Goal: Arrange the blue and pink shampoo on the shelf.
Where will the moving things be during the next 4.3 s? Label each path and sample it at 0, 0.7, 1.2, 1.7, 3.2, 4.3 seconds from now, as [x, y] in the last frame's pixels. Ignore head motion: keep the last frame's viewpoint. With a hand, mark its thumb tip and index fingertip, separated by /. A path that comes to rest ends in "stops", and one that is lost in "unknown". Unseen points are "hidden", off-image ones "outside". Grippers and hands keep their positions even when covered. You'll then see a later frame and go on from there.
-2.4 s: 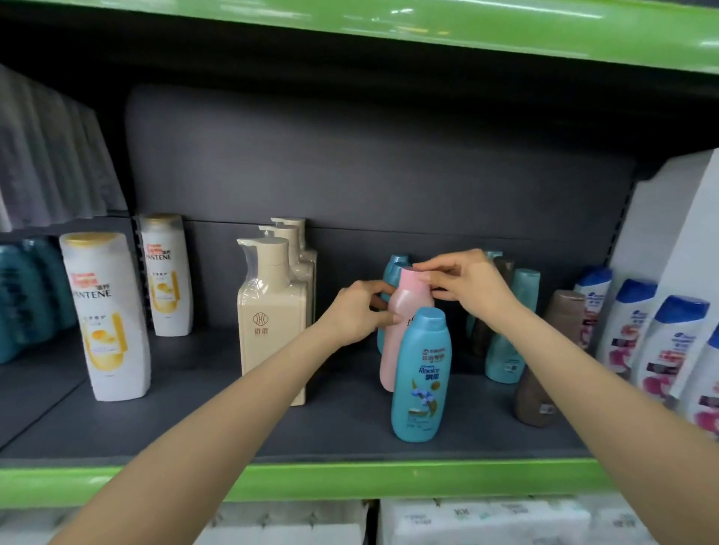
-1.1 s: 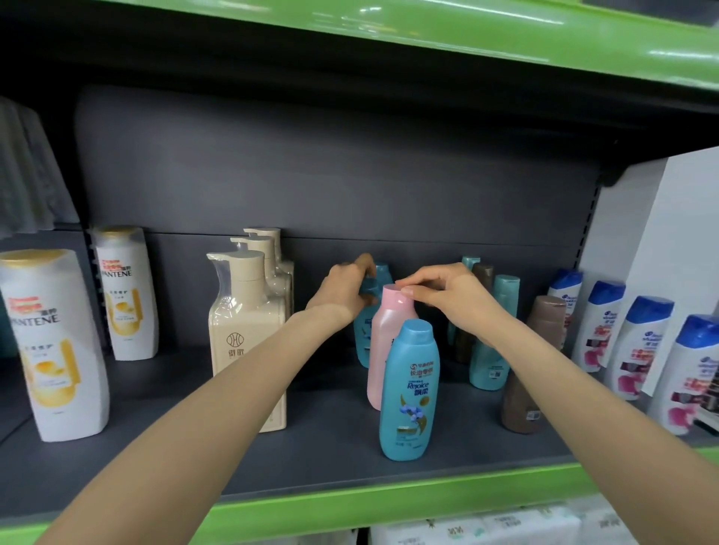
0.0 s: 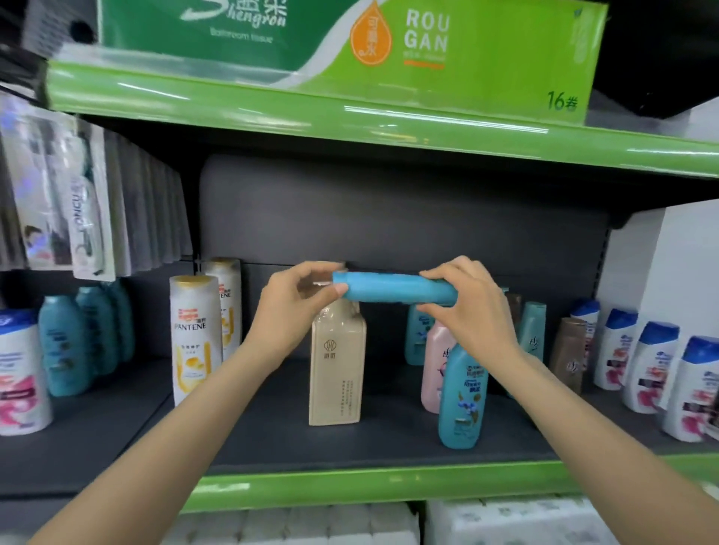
blue shampoo bottle: [395, 289] [383, 294] [399, 300] [410, 281] [418, 341] [417, 357]
left hand: [342, 286]/[344, 264] [312, 299]/[319, 274] [335, 292]/[338, 282] [377, 248]/[372, 239] [429, 306]/[439, 300] [430, 298]/[435, 298]
right hand: [418, 306]/[421, 274] [427, 313]/[432, 275] [448, 280]/[440, 295] [461, 281]/[458, 281] [451, 316]/[447, 310] [431, 300]/[433, 297]

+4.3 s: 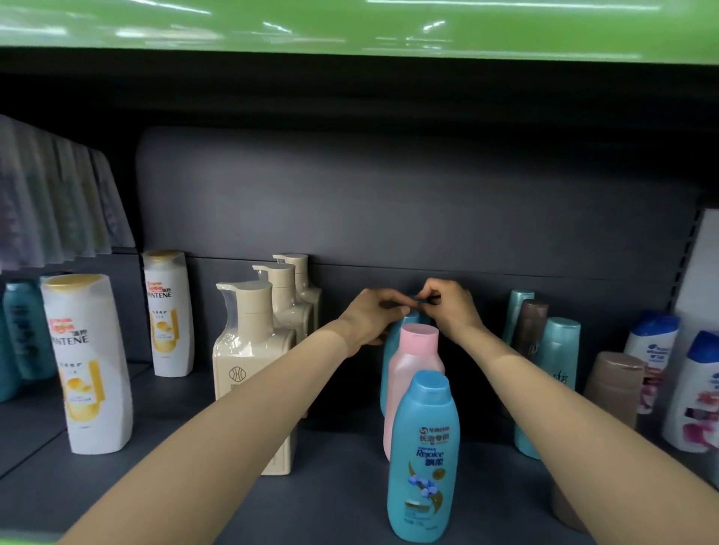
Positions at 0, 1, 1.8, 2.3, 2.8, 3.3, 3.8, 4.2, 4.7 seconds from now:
blue shampoo bottle: hidden [479, 329] [320, 475] [168, 458] [154, 489] [196, 439] [328, 345] [403, 271] [444, 260]
left hand: [406, 306]/[415, 306] [418, 280]/[414, 274] outside/[346, 398] [112, 502]/[142, 395] outside/[107, 427] [97, 502]/[130, 417] [261, 354]/[296, 361] [346, 283]/[348, 273] [393, 295]/[396, 302]
right hand: [415, 307]/[417, 303] [471, 256]/[471, 242] [375, 304]/[377, 311] [243, 407]/[286, 372] [279, 470]/[295, 385] [336, 452]/[333, 368] [384, 308]/[399, 261] [451, 247]/[471, 221] [475, 243]/[489, 210]

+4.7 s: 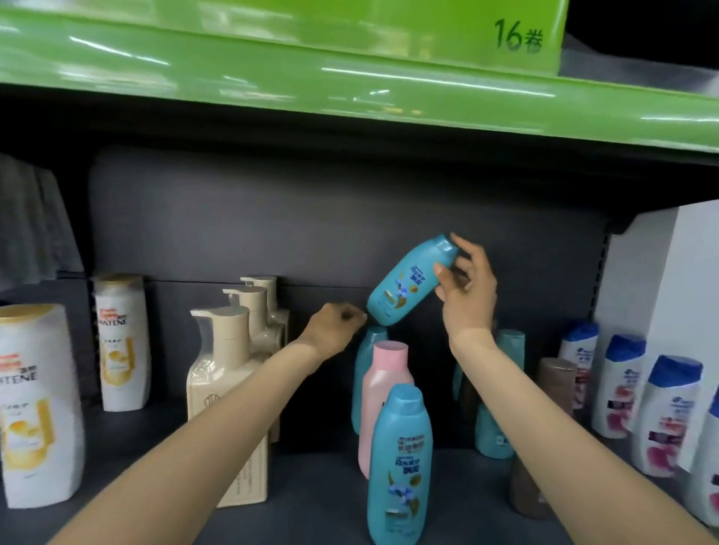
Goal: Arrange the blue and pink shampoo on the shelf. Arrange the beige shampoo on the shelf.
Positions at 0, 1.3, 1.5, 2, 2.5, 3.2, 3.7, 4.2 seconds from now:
blue shampoo bottle: [410, 281] [382, 333] [381, 332] [376, 328] [368, 339] stops
beige pump bottle: [227, 405] [227, 405] [227, 405] [227, 405] [227, 405] [227, 405] [228, 417] [236, 417]
left hand: [364, 315]/[366, 321] [378, 327]/[377, 328] [377, 328]/[377, 328] [377, 329]/[376, 328] [356, 320]/[362, 318] [198, 359]/[194, 345] [189, 447]/[180, 361] [210, 456]/[188, 360]
right hand: [437, 266]/[449, 237] [390, 340]/[379, 313] [390, 335]/[383, 312] [385, 334]/[378, 313] [393, 307]/[386, 296] [248, 341]/[252, 316] [213, 444]/[236, 365] [219, 417]/[245, 367]

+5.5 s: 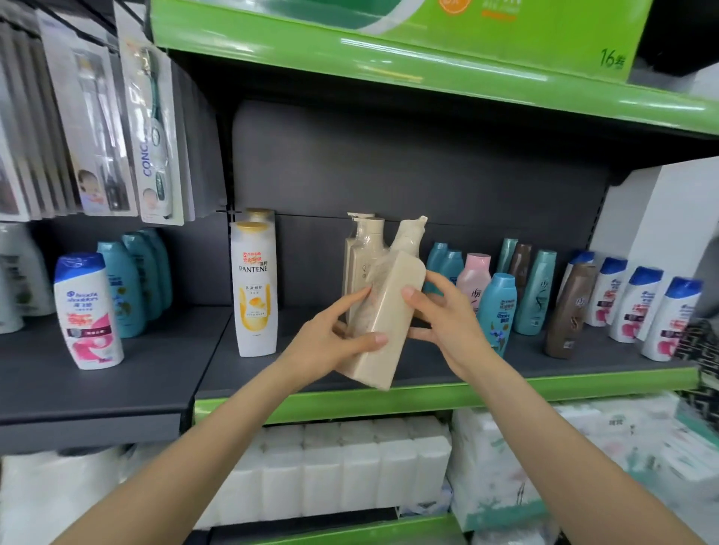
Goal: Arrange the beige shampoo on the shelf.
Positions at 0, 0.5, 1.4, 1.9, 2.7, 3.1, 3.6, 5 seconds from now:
beige pump bottle: [385, 311] [424, 322] outside outside outside outside outside hidden
left hand: [390, 337]/[374, 282] [426, 358]/[409, 289] outside outside outside outside outside [491, 420]/[477, 408]
right hand: [403, 290]/[405, 271] [434, 313]/[463, 275] outside outside outside outside outside [536, 414]/[521, 404]

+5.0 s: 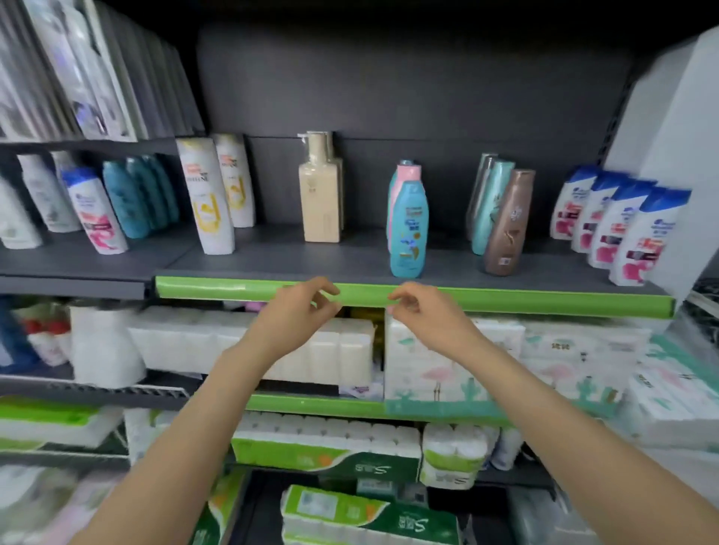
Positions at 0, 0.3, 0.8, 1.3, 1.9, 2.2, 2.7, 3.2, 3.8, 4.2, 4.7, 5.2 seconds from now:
beige pump bottle: [320, 197] [320, 197] [320, 197] [316, 196] [296, 181] [293, 182] [289, 165] [284, 151] [265, 159] [278, 182] [294, 190] [290, 183]
left hand: [339, 302]/[338, 295] [256, 223]/[259, 223] [292, 173]/[290, 166] [311, 191]/[313, 165] [286, 171]/[288, 152] [273, 146]/[260, 125] [270, 147]/[265, 138] [258, 161]/[245, 140] [252, 152]/[242, 133] [277, 155]/[275, 131] [312, 151]/[311, 136] [310, 153]/[310, 136]
right hand: [387, 303]/[386, 297] [312, 238]/[312, 235] [320, 177]/[332, 158] [324, 167]/[334, 162] [309, 182]/[318, 157] [306, 189]/[306, 156] [317, 195]/[316, 159] [325, 186]/[314, 154] [310, 196]/[311, 158] [307, 206]/[322, 172] [318, 184]/[329, 164] [339, 144]/[333, 135]

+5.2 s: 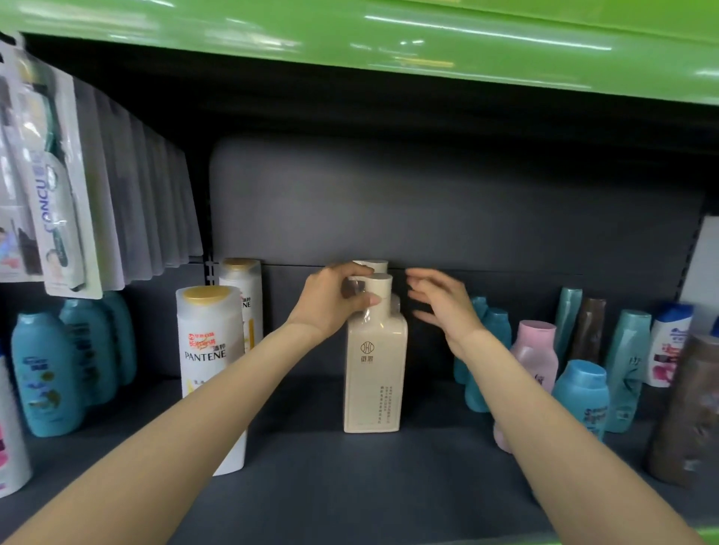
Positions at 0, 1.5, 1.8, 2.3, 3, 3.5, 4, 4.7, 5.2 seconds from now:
beige pump bottle: [375, 363] [375, 371] [352, 358] stops
beige pump bottle: [374, 269] [451, 376] [425, 409] [349, 421] [332, 473] [325, 488] [319, 464] [338, 476] [288, 493]
left hand: [379, 298]/[373, 271] [379, 296]/[375, 271] [397, 308]/[399, 293] [381, 407]/[363, 350] [360, 458]/[365, 390] [357, 484]/[349, 371] [348, 470]/[334, 355] [359, 454]/[361, 367] [375, 418]/[358, 356]
right hand: [414, 282]/[403, 270] [434, 272]/[437, 260] [442, 280]/[443, 265] [448, 318]/[442, 306] [428, 324]/[423, 322] [452, 361]/[438, 334] [443, 354]/[429, 323] [446, 335]/[423, 299] [393, 320]/[392, 306]

